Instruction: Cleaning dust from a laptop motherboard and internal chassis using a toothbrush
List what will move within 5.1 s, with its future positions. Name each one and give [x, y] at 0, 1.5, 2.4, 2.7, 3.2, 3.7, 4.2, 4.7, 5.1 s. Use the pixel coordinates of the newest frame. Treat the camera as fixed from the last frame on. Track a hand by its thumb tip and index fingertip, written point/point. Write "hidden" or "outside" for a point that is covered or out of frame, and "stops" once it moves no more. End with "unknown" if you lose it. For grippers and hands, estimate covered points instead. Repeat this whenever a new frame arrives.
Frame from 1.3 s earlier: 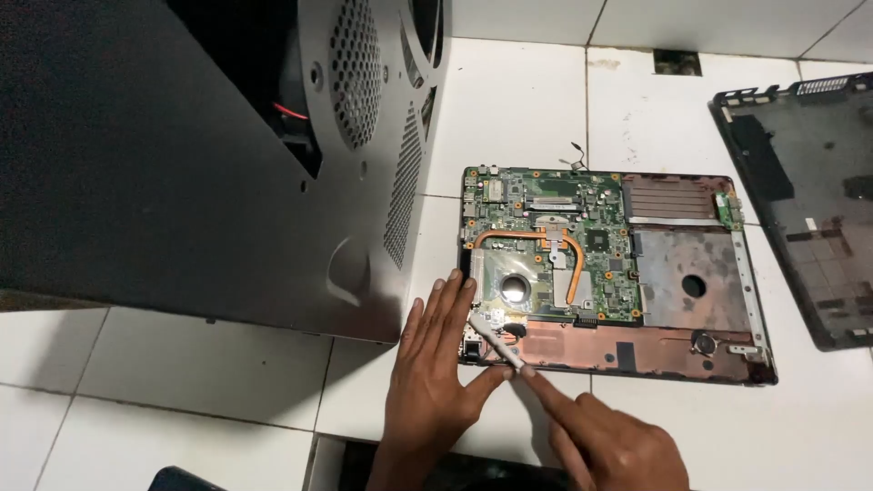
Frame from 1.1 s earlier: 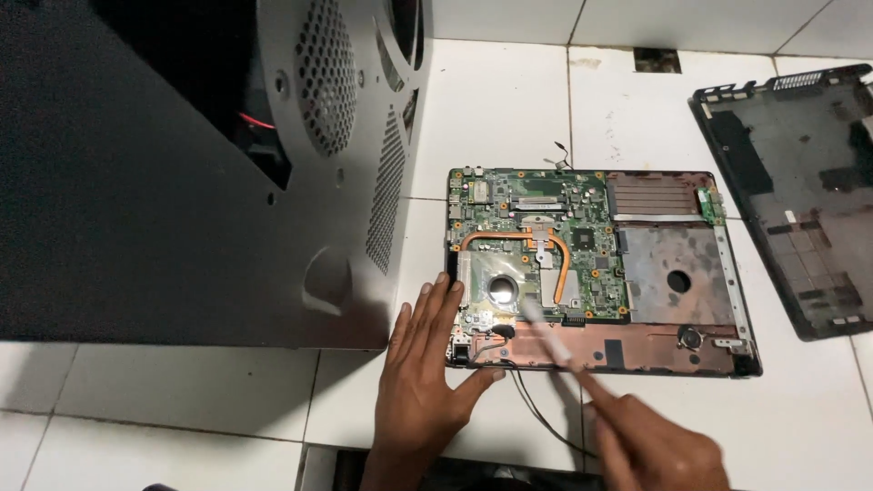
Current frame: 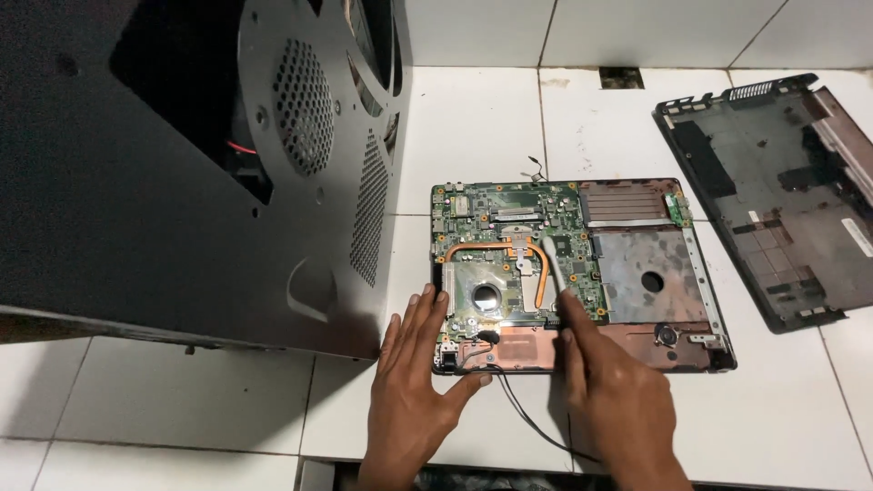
white and purple toothbrush: [558, 277] [583, 255] [566, 207] [561, 217] [504, 232] [483, 226] [453, 239] [511, 334] [486, 358]
left hand: [491, 371]/[444, 293] [489, 369]/[445, 292] [489, 371]/[443, 293] [488, 370]/[441, 293] [488, 371]/[443, 292] [483, 374]/[443, 296] [459, 379]/[443, 297] [485, 370]/[444, 293] [480, 370]/[444, 293]
right hand: [568, 343]/[567, 294] [596, 318]/[591, 272] [569, 258]/[572, 219] [569, 272]/[566, 230] [516, 289]/[510, 241] [494, 288]/[489, 236] [472, 310]/[458, 245] [550, 406]/[525, 345] [510, 426]/[495, 374]

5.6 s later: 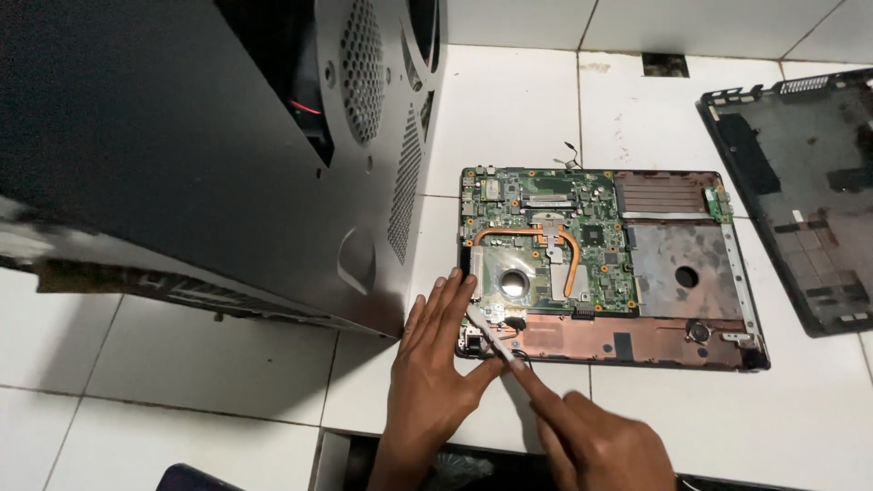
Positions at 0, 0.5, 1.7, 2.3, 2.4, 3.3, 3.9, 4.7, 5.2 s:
white and purple toothbrush: [502, 351] [498, 317] [471, 290] [491, 289] [493, 336] [493, 317] [494, 346] [539, 342] [512, 342]
left hand: [498, 359]/[474, 278] [493, 360]/[465, 277] [480, 335]/[460, 285] [487, 348]/[462, 286] [509, 357]/[460, 283] [491, 355]/[460, 288] [493, 357]/[462, 287] [506, 360]/[459, 284] [511, 360]/[460, 286]
right hand: [545, 417]/[520, 361] [522, 389]/[509, 335] [481, 378]/[480, 306] [504, 351]/[498, 295] [494, 405]/[494, 344] [498, 392]/[496, 338] [533, 424]/[505, 362] [647, 401]/[566, 339] [589, 387]/[535, 345]

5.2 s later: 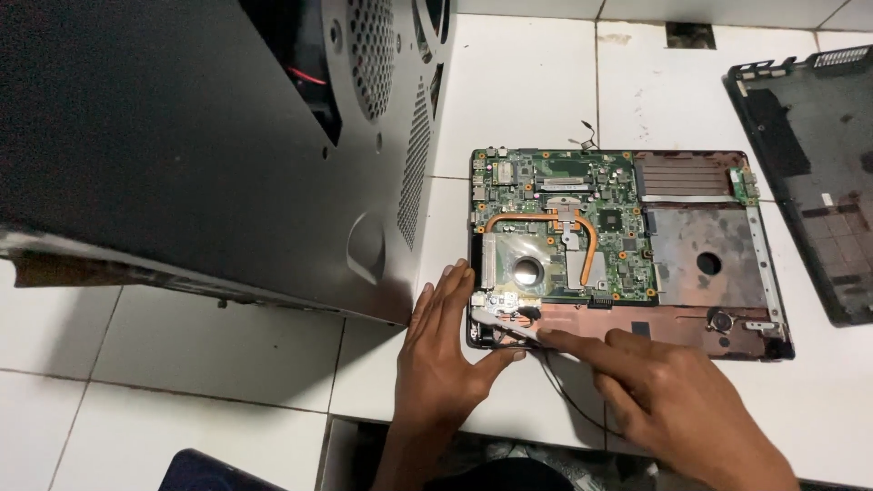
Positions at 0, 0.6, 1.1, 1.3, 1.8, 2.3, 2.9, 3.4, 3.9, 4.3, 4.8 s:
white and purple toothbrush: [525, 331] [639, 333] [655, 333] [685, 310] [669, 298] [635, 319] [638, 299] [635, 335] [639, 329] [610, 317] [581, 312]
left hand: [524, 350]/[471, 273] [520, 350]/[471, 272] [521, 349]/[473, 273] [522, 350]/[473, 272] [519, 351]/[471, 271] [518, 350]/[471, 269] [540, 351]/[500, 270] stops
right hand: [605, 378]/[549, 334] [753, 427]/[678, 341] [764, 429]/[692, 336] [761, 413]/[717, 326] [728, 385]/[702, 313] [688, 409]/[655, 333] [673, 381]/[658, 315] [702, 408]/[662, 345] [698, 396]/[664, 340] [671, 400]/[638, 324] [648, 405]/[611, 326]

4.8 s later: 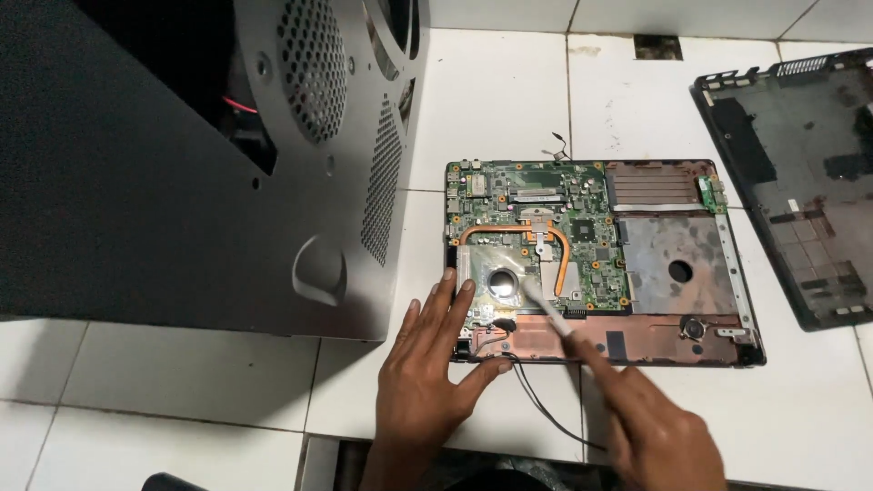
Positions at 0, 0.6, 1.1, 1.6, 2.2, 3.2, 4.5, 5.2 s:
white and purple toothbrush: [558, 323] [509, 344] [505, 346] [506, 342] [504, 333] [495, 317] [463, 323] [477, 309]
left hand: [510, 361]/[470, 286] [506, 362]/[444, 278] [503, 361]/[441, 276] [504, 362]/[437, 277] [504, 363]/[431, 278] [503, 364]/[424, 273] [470, 343]/[418, 274] [488, 360]/[422, 272]
right hand: [626, 416]/[586, 338] [564, 438]/[530, 354] [602, 421]/[529, 346] [610, 411]/[534, 341] [601, 389]/[527, 335] [577, 399]/[519, 326] [479, 380]/[474, 332] [525, 397]/[490, 326]

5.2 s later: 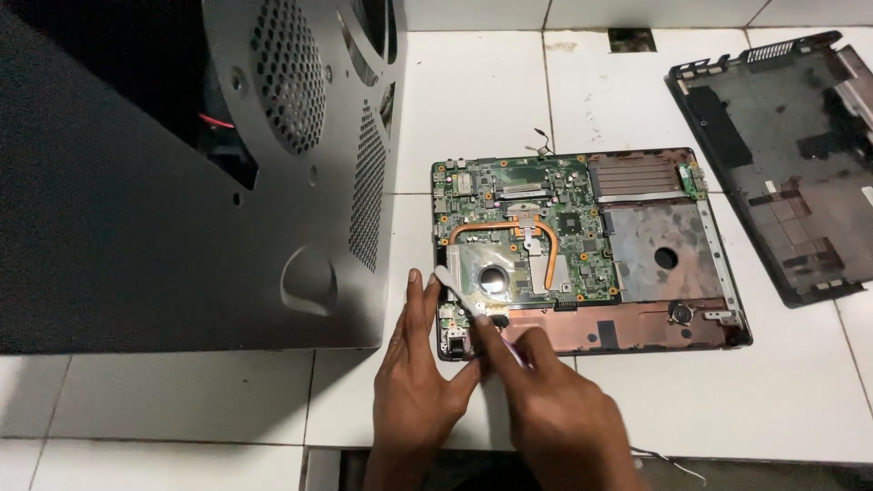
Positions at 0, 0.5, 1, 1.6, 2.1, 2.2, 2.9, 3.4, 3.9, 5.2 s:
white and purple toothbrush: [469, 307] [634, 319] [626, 304] [636, 308] [599, 325] [625, 323] [622, 294] [636, 265] [646, 297] [593, 188]
left hand: [482, 357]/[412, 274] [499, 357]/[440, 283] stops
right hand: [521, 391]/[483, 323] [715, 411]/[659, 326] [695, 402]/[648, 319] [727, 389]/[660, 309] [678, 379]/[628, 329] [682, 365]/[656, 328] [693, 369]/[651, 300] [693, 343]/[656, 272] [722, 388]/[678, 304] [594, 240]/[592, 204]

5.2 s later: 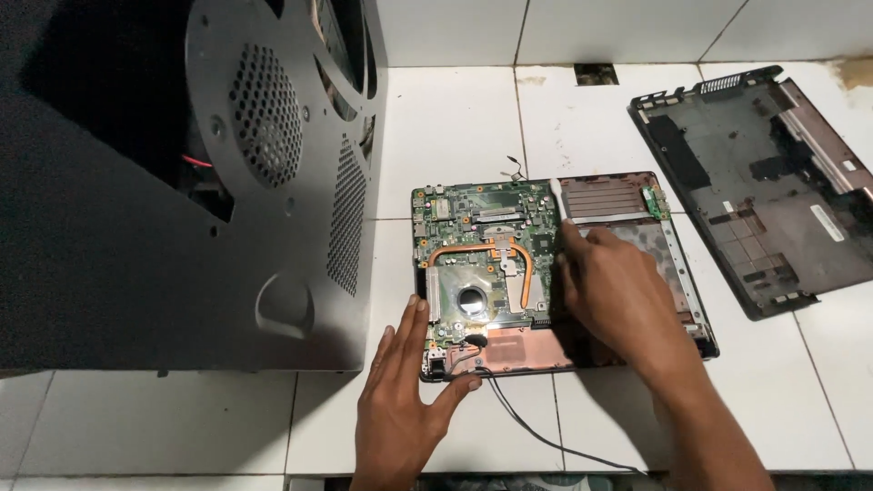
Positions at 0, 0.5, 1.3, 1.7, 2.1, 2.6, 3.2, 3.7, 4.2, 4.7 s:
white and purple toothbrush: [562, 211] [556, 216] [534, 240] [530, 231] [525, 250] [475, 240] [439, 259] [553, 368] [564, 359] [567, 362]
left hand: [480, 378]/[422, 304] [479, 376]/[420, 303] [479, 376]/[420, 304] [480, 377]/[420, 304] [479, 376]/[420, 304] [475, 376]/[421, 307] [456, 375]/[424, 307] [479, 377]/[422, 306] stops
right hand: [565, 260]/[563, 226] [559, 266]/[557, 225] [536, 291]/[532, 255] [539, 281]/[529, 251] [535, 307]/[524, 264] [478, 311]/[478, 254] [454, 320]/[443, 271] [582, 429]/[565, 381] [580, 425]/[575, 377] [593, 424]/[584, 377]

